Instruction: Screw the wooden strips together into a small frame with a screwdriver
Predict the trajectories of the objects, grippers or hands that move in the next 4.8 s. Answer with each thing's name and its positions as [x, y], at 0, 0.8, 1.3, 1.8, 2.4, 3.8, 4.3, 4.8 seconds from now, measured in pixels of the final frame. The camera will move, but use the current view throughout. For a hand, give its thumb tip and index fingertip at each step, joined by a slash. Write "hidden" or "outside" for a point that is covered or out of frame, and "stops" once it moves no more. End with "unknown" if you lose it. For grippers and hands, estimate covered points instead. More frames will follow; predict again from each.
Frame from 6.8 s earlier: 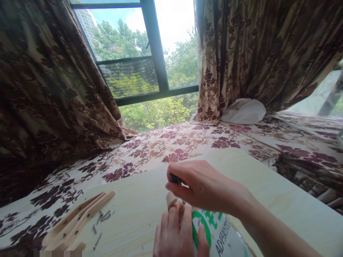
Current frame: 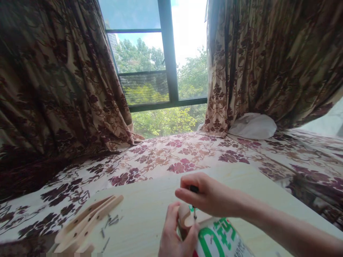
small black-handled screwdriver: [194, 196] [195, 205] [200, 195] [198, 195] [195, 204] [193, 200] [193, 199] [194, 202]
left hand: [195, 221]/[188, 211] [200, 222]/[196, 215] [199, 222]/[194, 212] [199, 221]/[194, 214] [200, 222]/[196, 219] [199, 221]/[194, 216] [197, 220]/[193, 216] [199, 221]/[195, 214]
right hand: [178, 195]/[195, 201] [201, 202]/[202, 209] [203, 201]/[193, 197] [201, 197]/[203, 193] [198, 201]/[200, 201] [198, 196]/[197, 202] [199, 197]/[197, 202] [202, 198]/[204, 206]

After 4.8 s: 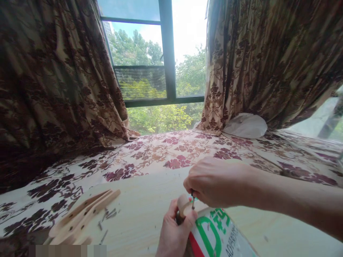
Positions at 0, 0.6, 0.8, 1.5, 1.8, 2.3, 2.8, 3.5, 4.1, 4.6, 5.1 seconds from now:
right hand: [200, 189]/[203, 196] [198, 187]/[198, 191] [199, 187]/[198, 187] [196, 186]/[197, 189] [196, 191]/[194, 191] [196, 188]/[197, 192] [196, 189]/[192, 193] [194, 183]/[191, 191] [189, 180]/[194, 184] [192, 184]/[194, 184] [191, 183]/[195, 188]

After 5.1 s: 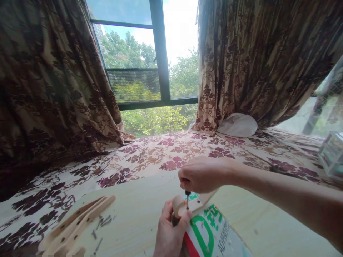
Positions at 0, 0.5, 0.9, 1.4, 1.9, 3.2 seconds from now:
right hand: [184, 184]/[189, 189] [184, 183]/[188, 188] [184, 183]/[185, 186] [187, 187]/[189, 188] [189, 192]/[189, 191] [190, 193]/[184, 186]

